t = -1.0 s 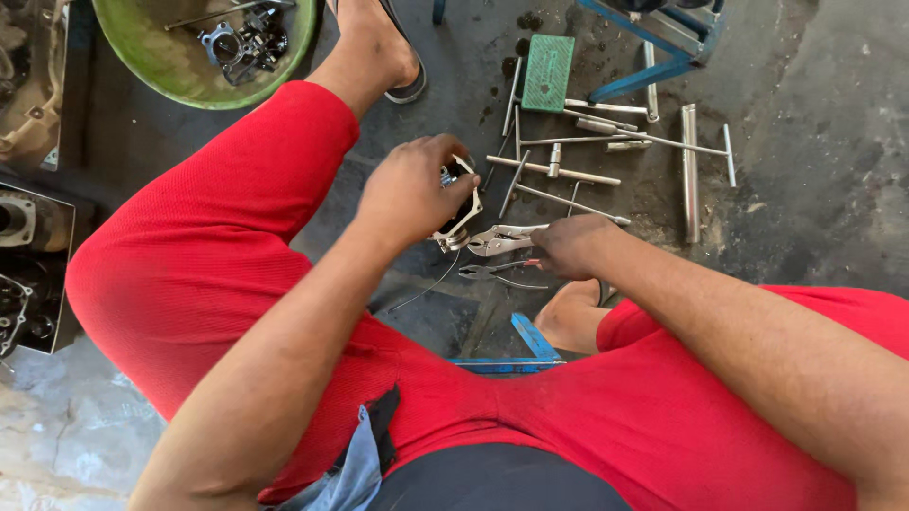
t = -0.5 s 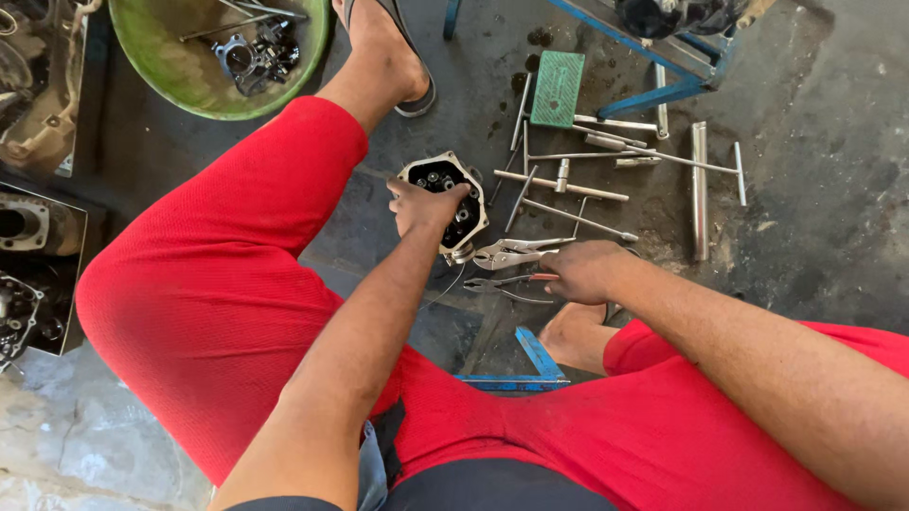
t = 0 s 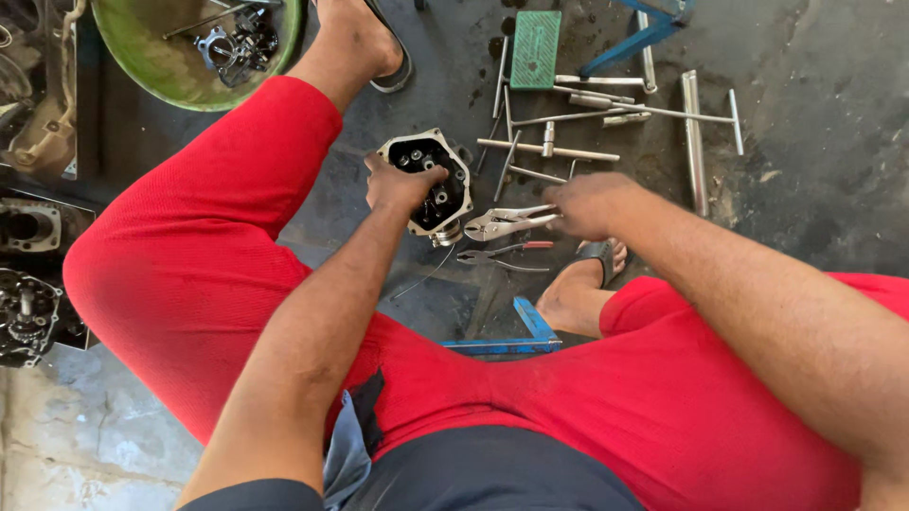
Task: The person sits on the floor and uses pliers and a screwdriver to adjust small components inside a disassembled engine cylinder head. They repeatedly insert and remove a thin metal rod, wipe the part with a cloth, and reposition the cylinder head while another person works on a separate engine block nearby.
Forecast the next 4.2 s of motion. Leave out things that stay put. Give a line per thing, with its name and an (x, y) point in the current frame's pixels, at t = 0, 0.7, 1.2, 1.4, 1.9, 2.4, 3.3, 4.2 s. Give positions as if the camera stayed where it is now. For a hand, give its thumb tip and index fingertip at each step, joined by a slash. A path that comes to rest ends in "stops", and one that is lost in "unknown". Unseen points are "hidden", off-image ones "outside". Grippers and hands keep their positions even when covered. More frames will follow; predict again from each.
engine cylinder head: (425, 182) (445, 227) (392, 183) (398, 175) stops
steel T-handle socket wrench: (560, 118) (560, 118) (560, 118) (560, 118) (560, 118) (540, 126) (495, 208) (515, 205)
left hand: (444, 176)/(373, 160) (448, 215)/(414, 190) (402, 166)/(329, 191) (405, 152)/(340, 189) (398, 152)/(327, 171) (379, 128)/(379, 111) (465, 172)/(481, 185) (500, 221)/(487, 208)
right hand: (553, 228)/(556, 206) (576, 207)/(583, 187) (578, 224)/(583, 215) (588, 182)/(588, 175) (539, 96)/(558, 62) (553, 127)/(549, 112) (452, 271)/(459, 258) (540, 193)/(542, 239)

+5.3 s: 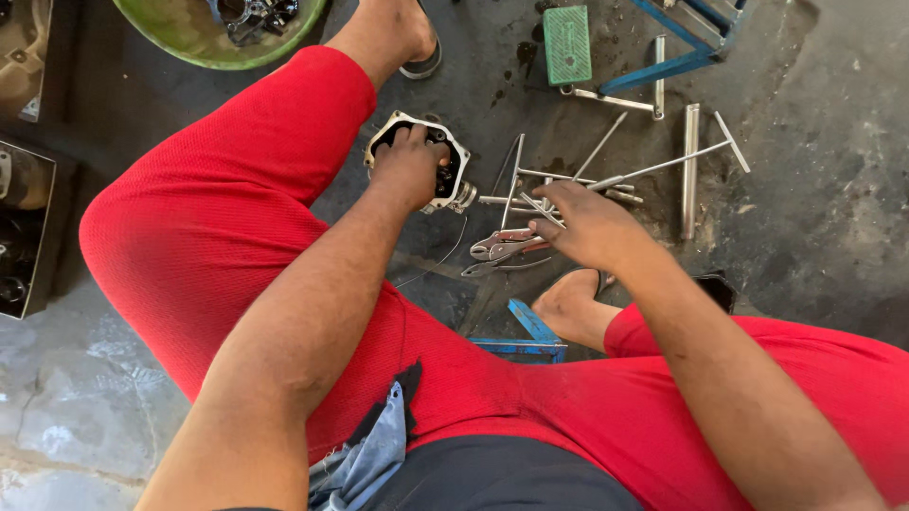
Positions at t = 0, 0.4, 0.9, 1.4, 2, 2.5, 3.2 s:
left hand: (430, 178)/(441, 162) (442, 185)/(450, 182) (439, 182)/(446, 181) (428, 178)/(442, 163) (457, 168)/(453, 164) (454, 171)/(451, 164) (433, 216)/(464, 141)
right hand: (537, 226)/(540, 188) (705, 244)/(708, 199) (715, 244)/(708, 207) (683, 266)/(673, 225) (627, 291)/(622, 259) (621, 295)/(620, 263) (621, 296)/(620, 266)

